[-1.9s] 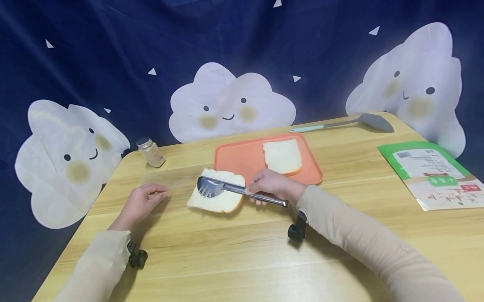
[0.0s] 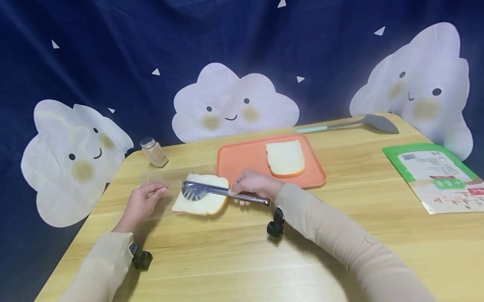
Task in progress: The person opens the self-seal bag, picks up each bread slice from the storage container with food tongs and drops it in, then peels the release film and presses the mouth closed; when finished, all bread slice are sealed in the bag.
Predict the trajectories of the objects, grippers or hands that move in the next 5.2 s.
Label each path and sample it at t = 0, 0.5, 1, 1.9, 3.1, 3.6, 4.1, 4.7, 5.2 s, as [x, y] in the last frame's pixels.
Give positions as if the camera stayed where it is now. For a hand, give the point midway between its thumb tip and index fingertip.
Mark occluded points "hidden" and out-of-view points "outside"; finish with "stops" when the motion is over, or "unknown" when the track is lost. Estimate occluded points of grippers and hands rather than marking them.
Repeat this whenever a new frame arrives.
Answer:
metal food tongs: [223, 191] [218, 192] [211, 190] [206, 189] stops
white bread slice: [201, 195] [197, 195] [190, 194] [184, 193] stops
right hand: [228, 196] [224, 196] [215, 195] [208, 194] [206, 193] [206, 194] [208, 191] [212, 193] [212, 193]

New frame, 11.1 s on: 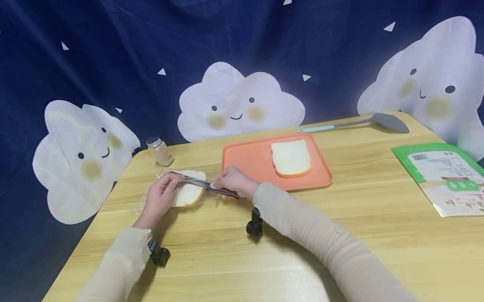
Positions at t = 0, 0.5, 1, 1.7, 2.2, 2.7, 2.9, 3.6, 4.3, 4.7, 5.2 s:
white bread slice: [181, 189] [180, 192] [181, 189] [179, 187] [177, 185] [180, 192] [179, 193] [179, 190] [180, 184] [178, 182] [176, 177]
clear self-seal plastic bag: [178, 190] [178, 193] [177, 190] [176, 189] [176, 188] [177, 193] [175, 194] [173, 191] [173, 186] [172, 183] [172, 179]

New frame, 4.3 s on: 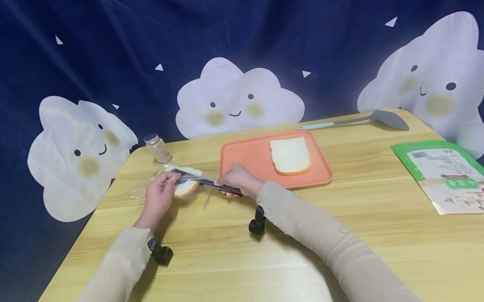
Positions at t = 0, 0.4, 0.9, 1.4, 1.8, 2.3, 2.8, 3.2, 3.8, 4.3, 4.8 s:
right hand: [213, 186] [212, 185] [211, 183] [210, 184] [208, 186] [212, 185] [214, 184] [212, 184] [214, 183] [225, 185] [221, 186]

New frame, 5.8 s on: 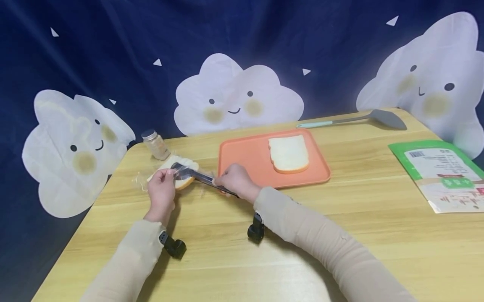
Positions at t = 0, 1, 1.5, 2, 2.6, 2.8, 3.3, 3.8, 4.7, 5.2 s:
metal food tongs: [204, 179] [203, 177] [205, 179] [207, 179] [207, 178] [207, 176] [206, 180] [204, 181] [216, 180] [227, 178]
white bread slice: [175, 173] [172, 171] [174, 180] [175, 181] [178, 178] [177, 176] [178, 180] [180, 182] [175, 185] [171, 186]
clear self-seal plastic bag: [172, 176] [171, 176] [170, 184] [170, 184] [172, 182] [172, 181] [174, 183] [176, 184] [171, 187] [169, 186]
right hand: [214, 187] [213, 185] [216, 187] [218, 185] [219, 186] [218, 184] [215, 186] [214, 187] [232, 184] [245, 184]

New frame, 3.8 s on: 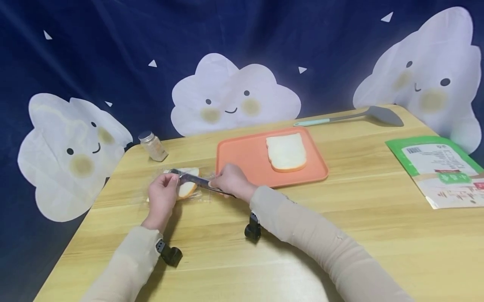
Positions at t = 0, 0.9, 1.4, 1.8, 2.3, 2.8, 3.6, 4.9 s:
metal food tongs: [201, 182] [213, 181] [225, 179] [238, 174] [256, 165] [278, 163] [318, 155] [339, 153]
left hand: [174, 177] [167, 177] [160, 176] [161, 176] stops
right hand: [211, 188] [230, 184] [242, 183] [253, 179] [270, 172] [290, 172] [331, 164] [353, 163]

